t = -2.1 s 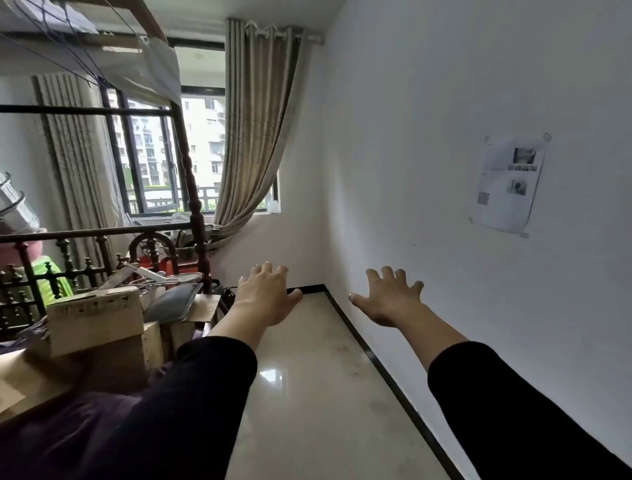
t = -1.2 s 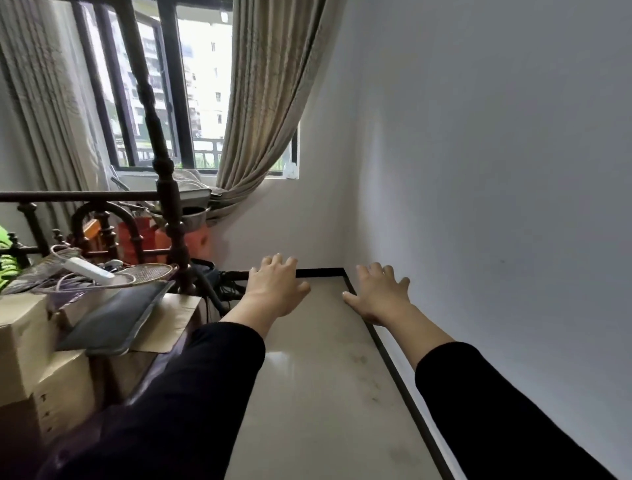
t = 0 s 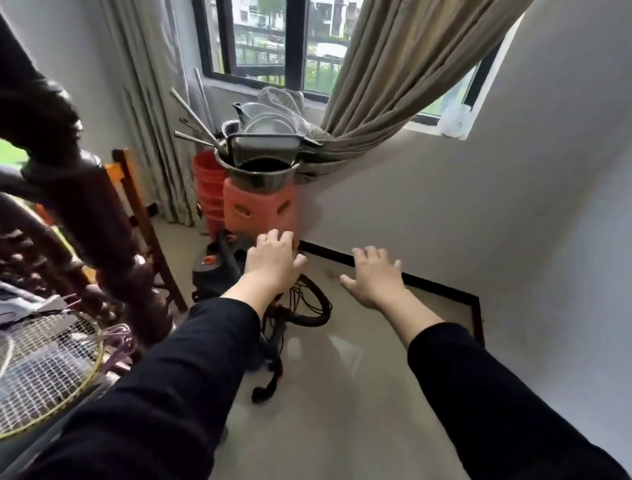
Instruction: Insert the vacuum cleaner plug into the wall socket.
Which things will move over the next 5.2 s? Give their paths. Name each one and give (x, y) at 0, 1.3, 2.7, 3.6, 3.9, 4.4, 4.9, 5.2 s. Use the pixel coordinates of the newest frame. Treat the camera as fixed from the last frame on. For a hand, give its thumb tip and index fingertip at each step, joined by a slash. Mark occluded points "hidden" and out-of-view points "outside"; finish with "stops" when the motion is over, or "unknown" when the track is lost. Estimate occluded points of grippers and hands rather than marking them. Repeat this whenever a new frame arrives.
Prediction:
gray canister vacuum cleaner: (225, 277) (225, 277) (285, 311) (303, 353) (304, 360) stops
black power cord with plug: (296, 297) (296, 297) (296, 297) (296, 297) (296, 297) (305, 453) (300, 449) outside
black ribbed vacuum hose with nozzle: (237, 267) (220, 241) (271, 279) (306, 312) (308, 314) (299, 312) stops
left hand: (301, 251)/(288, 231) (245, 276)/(218, 273) (277, 332)/(259, 317) (277, 376)/(269, 349) (280, 387)/(270, 359) (296, 454)/(284, 426) (294, 447)/(283, 426) (298, 467)/(301, 465)
right hand: (341, 273)/(356, 252) (253, 261)/(252, 256) (300, 315)/(306, 318) (311, 370)/(314, 374) (315, 387)/(314, 381) (320, 441)/(326, 420) (318, 436)/(317, 435) (330, 472)/(335, 468)

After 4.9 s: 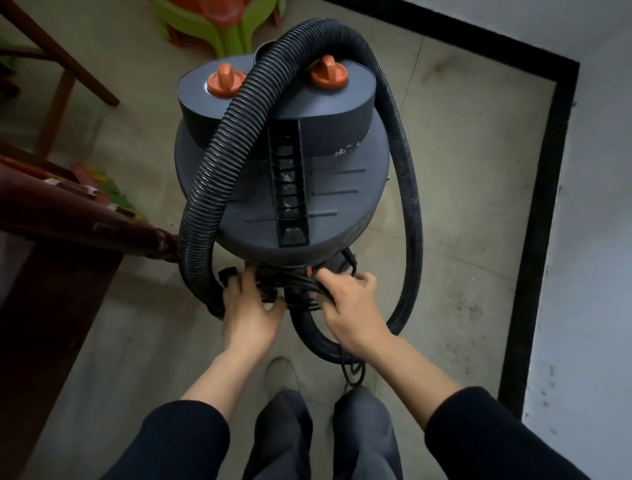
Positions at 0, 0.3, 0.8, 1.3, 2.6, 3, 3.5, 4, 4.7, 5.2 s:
gray canister vacuum cleaner: (283, 163) (283, 163) (283, 163) (283, 163) (294, 124) (289, 97) (275, 127) (285, 124) (287, 130) (277, 123)
black power cord with plug: (294, 284) (310, 345) (488, 305) outside (396, 168) (404, 89) (420, 67) (480, 5) outside outside
left hand: (277, 297)/(258, 269) (281, 333)/(285, 336) (400, 345)/(395, 359) (590, 199)/(605, 189) (305, 217)/(301, 162) (355, 174)/(325, 127) (360, 192)/(327, 150) (363, 170)/(324, 131) (387, 117)/(336, 111) (367, 74)/(316, 62)
right hand: (314, 289)/(312, 288) (335, 353)/(345, 354) (553, 275)/(566, 305) outside (396, 131)/(380, 143) (396, 61)/(387, 71) (414, 28)/(403, 51) outside outside outside

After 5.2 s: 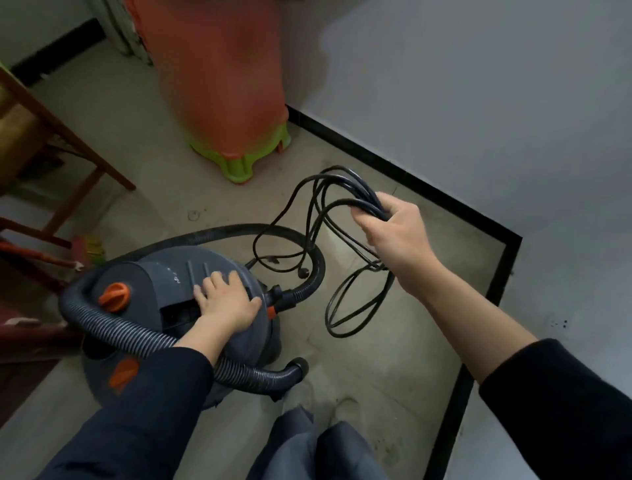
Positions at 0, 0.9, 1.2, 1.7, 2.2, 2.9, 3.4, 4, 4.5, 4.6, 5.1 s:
gray canister vacuum cleaner: (178, 322) (189, 330) stops
black power cord with plug: (344, 228) (423, 288) (378, 259) (384, 246) (439, 235) (495, 346) (483, 444) outside outside outside outside
left hand: (258, 292)/(230, 271) (378, 236)/(383, 251) (333, 197)/(336, 210) (351, 184)/(344, 189) (370, 147)/(372, 178) (440, 271)/(472, 289) (460, 390)/(469, 417) outside outside outside outside
right hand: (349, 208)/(343, 208) (430, 308)/(445, 304) (376, 271)/(386, 260) (388, 276)/(398, 260) (447, 241)/(462, 222) (548, 283)/(544, 368) (537, 418)/outside unknown

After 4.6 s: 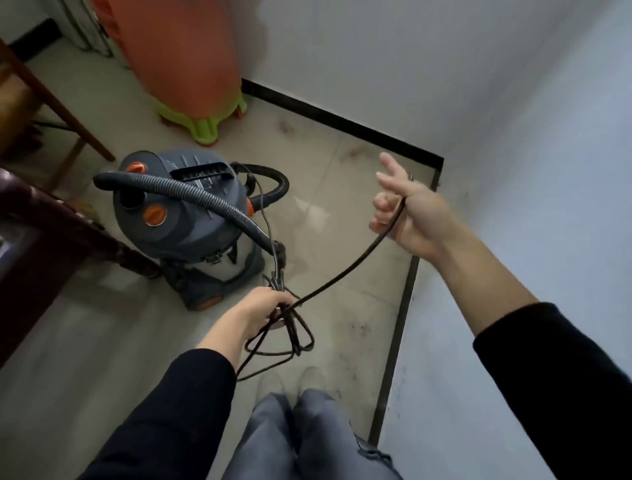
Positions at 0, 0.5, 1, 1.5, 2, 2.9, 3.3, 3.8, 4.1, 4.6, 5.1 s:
black power cord with plug: (291, 312) (245, 338) (182, 321) (151, 360) (131, 348) (101, 301) (228, 252) (162, 276) (86, 389) (100, 331) (114, 291)
left hand: (296, 306)/(296, 302) (234, 345)/(237, 353) (138, 384)/(125, 410) (111, 345)/(121, 354) outside (173, 339)/(146, 299) (208, 310)/(204, 326) (106, 308)/(95, 343) outside (121, 361)/(132, 363) (90, 374)/(102, 395)
right hand: (375, 179)/(378, 154) (357, 145)/(363, 112) (261, 191)/(271, 152) (153, 360)/(159, 356) (265, 259)/(260, 267) (178, 281)/(175, 319) (302, 233)/(301, 265) (239, 314)/(241, 316) (123, 411)/(102, 388) (34, 321)/(51, 375) (192, 207)/(156, 261)

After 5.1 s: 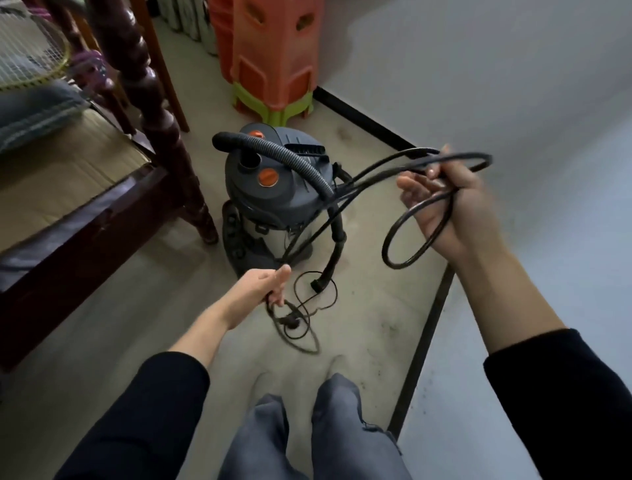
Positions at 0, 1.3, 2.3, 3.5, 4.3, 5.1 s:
black power cord with plug: (351, 203) (157, 282) (243, 318) (520, 256) (483, 220) (489, 212)
left hand: (300, 267)/(279, 295) (24, 372)/(49, 385) (215, 261)/(217, 272) (456, 271)/(462, 272) (473, 220)/(471, 222) (476, 206)/(476, 211)
right hand: (441, 149)/(434, 175) (172, 244)/(188, 266) (279, 265)/(276, 275) (570, 199)/(563, 204) (504, 218)/(499, 217) (507, 219)/(502, 215)

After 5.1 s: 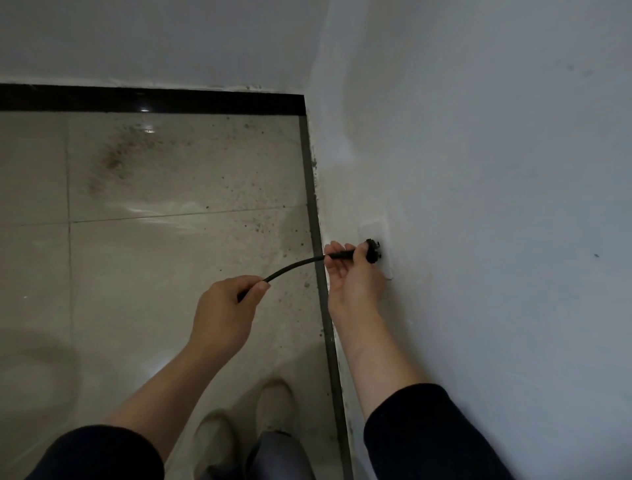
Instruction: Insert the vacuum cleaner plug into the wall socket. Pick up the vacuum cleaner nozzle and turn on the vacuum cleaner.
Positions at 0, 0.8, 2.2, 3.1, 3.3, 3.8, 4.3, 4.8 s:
black power cord with plug: (306, 262) (314, 265) outside stops
left hand: (263, 280)/(272, 286) (270, 296)/(279, 293) unknown

